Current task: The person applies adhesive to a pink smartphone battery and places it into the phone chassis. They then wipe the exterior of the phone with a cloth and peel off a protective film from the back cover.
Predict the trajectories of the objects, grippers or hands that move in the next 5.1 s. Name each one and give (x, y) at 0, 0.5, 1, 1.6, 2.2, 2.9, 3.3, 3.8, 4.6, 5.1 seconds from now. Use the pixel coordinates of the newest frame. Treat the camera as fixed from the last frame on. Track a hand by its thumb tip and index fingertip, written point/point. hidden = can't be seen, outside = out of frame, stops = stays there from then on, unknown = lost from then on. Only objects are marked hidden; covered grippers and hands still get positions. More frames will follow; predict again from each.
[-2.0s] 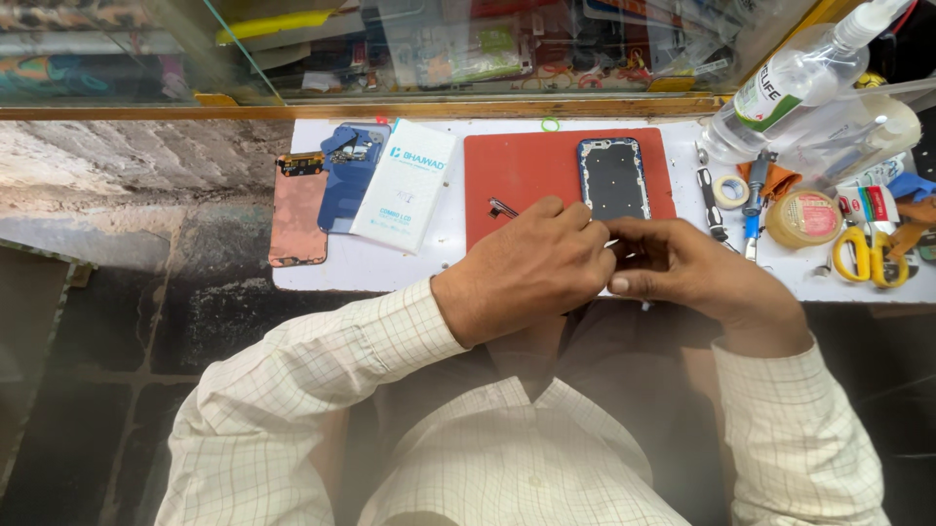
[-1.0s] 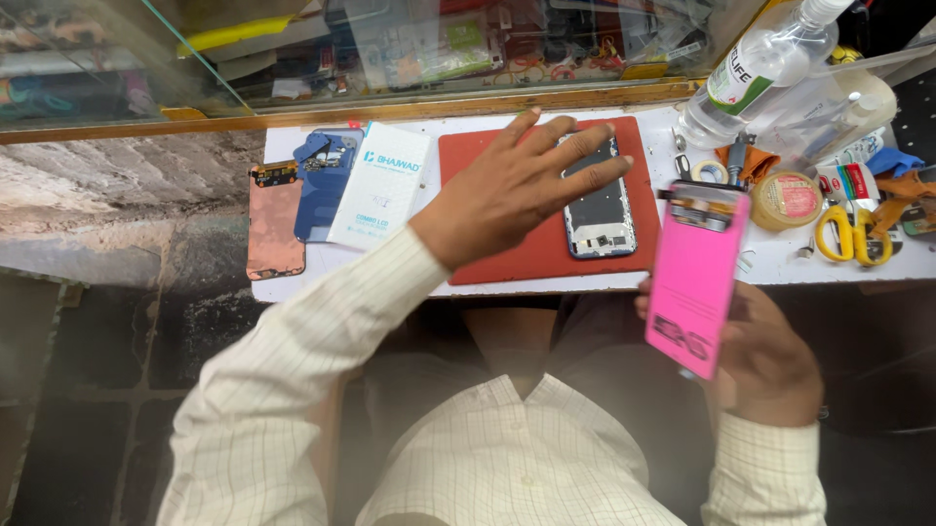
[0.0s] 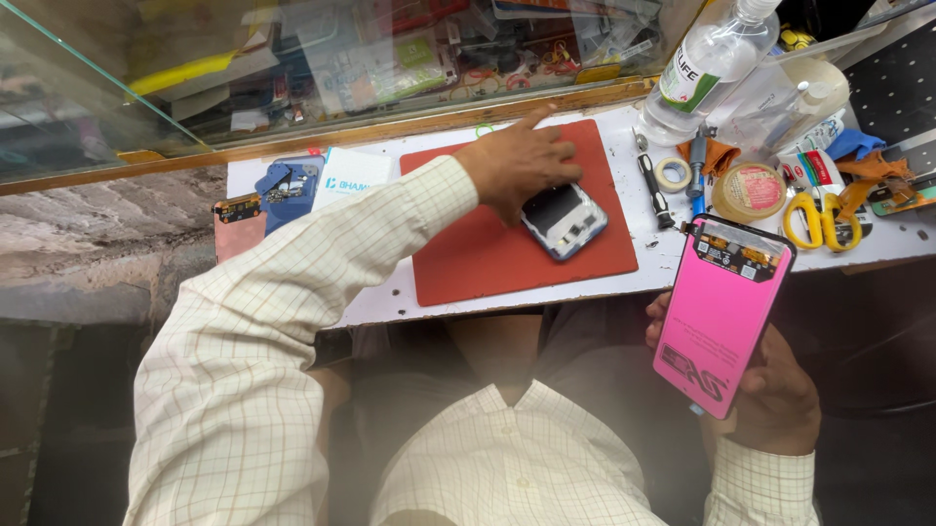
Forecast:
pink-backed replacement phone screen: (722, 317) (661, 277) (623, 277) (595, 251) (510, 194) (498, 189) (495, 186) (491, 186) (480, 188) (465, 190)
blue phone chassis: (548, 205) (499, 202) (489, 212) (485, 200) (465, 197) (464, 197) (463, 197) (461, 197) (452, 203) (463, 196)
left hand: (511, 220)/(561, 181) (506, 238)/(483, 184) (511, 226)/(458, 183) (485, 202)/(484, 184) (464, 197)/(456, 187) (438, 195)/(451, 203) (431, 196)/(445, 212) (427, 197)/(450, 206) (421, 197)/(451, 203) (416, 199)/(452, 194)
right hand: (753, 380)/(682, 294) (696, 323)/(620, 265) (656, 318)/(592, 272) (607, 295)/(581, 251) (516, 233)/(512, 192) (503, 222)/(498, 188) (501, 219)/(500, 184) (498, 219)/(496, 188) (477, 239)/(501, 181) (459, 248)/(495, 180)

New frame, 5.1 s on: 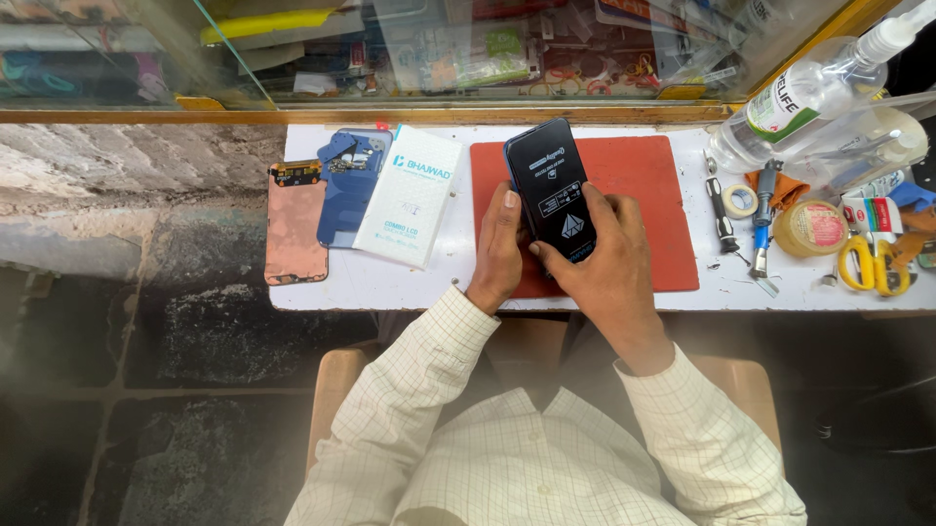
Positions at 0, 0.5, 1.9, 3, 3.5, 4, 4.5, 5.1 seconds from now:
pink-backed replacement phone screen: (556, 191) (556, 193) (571, 199) stops
left hand: (508, 193)/(537, 193) (508, 195)/(540, 194) (520, 157)/(547, 106) (522, 173)/(564, 131) (522, 176)/(563, 140) stops

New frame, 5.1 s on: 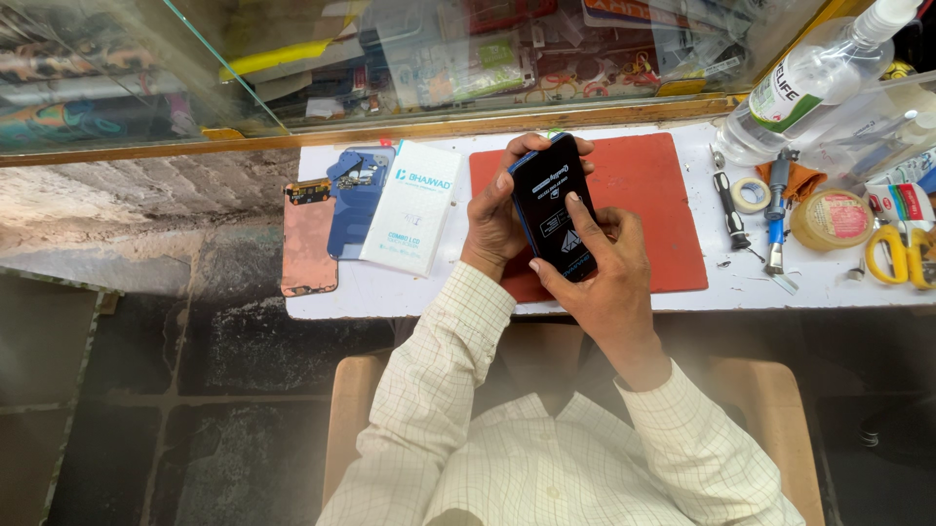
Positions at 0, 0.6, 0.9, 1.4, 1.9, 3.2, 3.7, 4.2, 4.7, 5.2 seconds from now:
left hand: (506, 179)/(545, 143) (504, 177)/(546, 144) (504, 175)/(549, 142) (497, 154)/(545, 127) (538, 157)/(531, 130) (524, 155)/(528, 119) (535, 146)/(529, 127) (536, 145)/(530, 128) stops
right hand: (534, 267)/(569, 196) (532, 265)/(569, 195) (531, 265)/(570, 195) (525, 255)/(568, 187) stops

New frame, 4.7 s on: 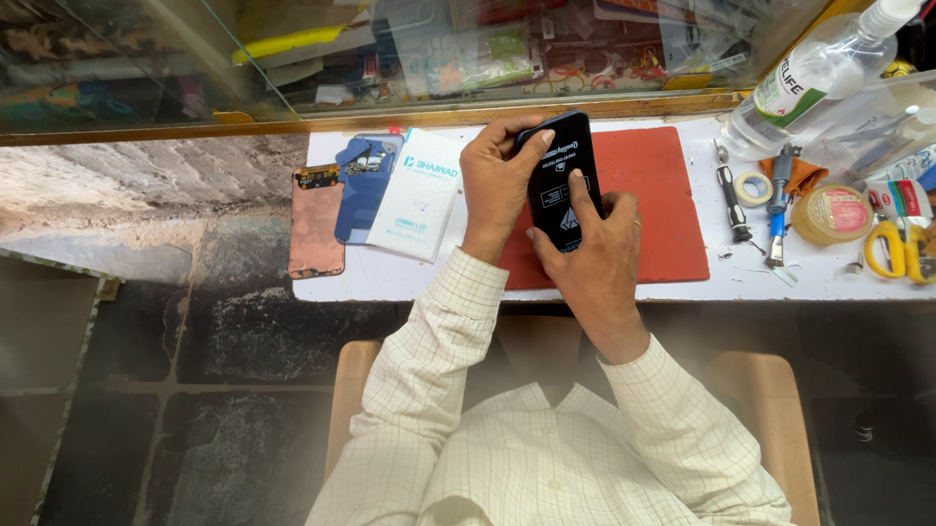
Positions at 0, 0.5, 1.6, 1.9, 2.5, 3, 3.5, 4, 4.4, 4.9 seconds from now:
pink-backed replacement phone screen: (560, 183) (562, 183) (569, 181) (591, 200) (573, 176) (589, 172) (581, 170) (580, 172) (575, 178) (570, 181)
blue phone chassis: (559, 183) (560, 183) (569, 181) (591, 200) (572, 175) (587, 171) (579, 171) (579, 173) (574, 177) (570, 179)
left hand: (547, 133)/(541, 120) (546, 134)/(543, 122) (543, 145)/(542, 139) (571, 143)/(568, 144) (565, 130)/(553, 112) (580, 127)/(572, 110) (572, 125)/(564, 110) (573, 127)/(565, 109) (563, 128)/(554, 112) (548, 137)/(538, 117)
right hand: (532, 236)/(576, 175) (535, 236)/(578, 175) (551, 229)/(595, 184) (557, 250)/(601, 202) (545, 224)/(587, 163) (559, 220)/(603, 161) (551, 220)/(595, 161) (549, 222)/(596, 161) (565, 214)/(593, 165) (602, 225)/(606, 206)

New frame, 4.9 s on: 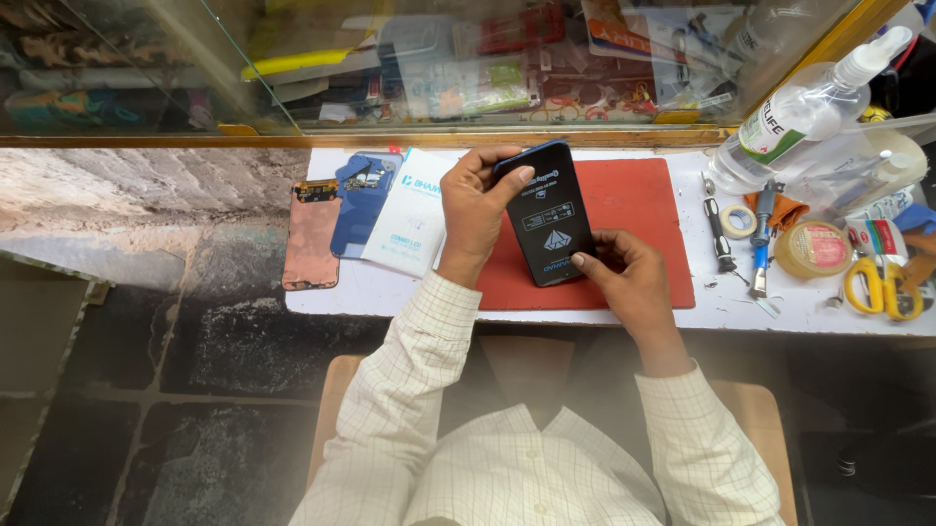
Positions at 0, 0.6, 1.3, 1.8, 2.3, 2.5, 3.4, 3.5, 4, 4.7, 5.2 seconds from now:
pink-backed replacement phone screen: (547, 213) (585, 208) (585, 215) (552, 203) (559, 194) (569, 202) (565, 183) stops
blue phone chassis: (547, 212) (586, 201) (585, 209) (550, 196) (559, 191) (569, 199) (565, 182) stops
left hand: (525, 170)/(517, 150) (523, 201)/(515, 185) (527, 227)/(505, 207) (571, 206)/(562, 147) (555, 189)/(550, 158) (569, 194)/(561, 165) (557, 132)/(565, 108) (547, 124)/(563, 107) (546, 126)/(562, 110) (543, 130)/(562, 108) (547, 137)/(560, 106)
right hand: (578, 258)/(583, 240) (633, 223)/(641, 200) (633, 208)/(627, 190) (565, 195)/(542, 166) (606, 176)/(628, 134) (610, 183)/(622, 152) (602, 132)/(603, 116) stops

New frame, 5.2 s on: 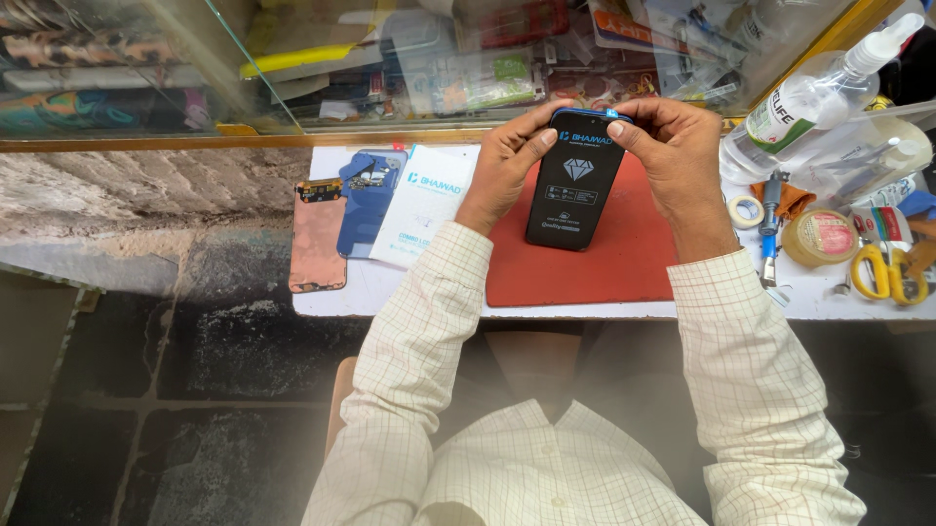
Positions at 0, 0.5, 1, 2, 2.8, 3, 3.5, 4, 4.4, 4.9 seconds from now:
pink-backed replacement phone screen: (575, 180) (574, 190) (573, 201) (571, 202) (576, 217) (578, 217) (578, 217) (580, 217) (594, 219) (589, 219)
blue phone chassis: (575, 178) (574, 187) (573, 198) (572, 199) (577, 208) (578, 208) (578, 211) (580, 210) (595, 212) (590, 212)
left hand: (554, 134)/(567, 102) (578, 145)/(576, 120) (578, 163)/(577, 140) (563, 166)/(558, 144) (558, 213)/(557, 191) stops
right hand: (612, 127)/(615, 110) (614, 147)/(620, 128) (622, 166)/(624, 149) (589, 220)/(596, 195) (597, 214)/(601, 202) (596, 212)/(600, 198) (598, 213)/(603, 198) (594, 210)/(602, 191) (517, 251)/(539, 189) (627, 245)/(662, 199)

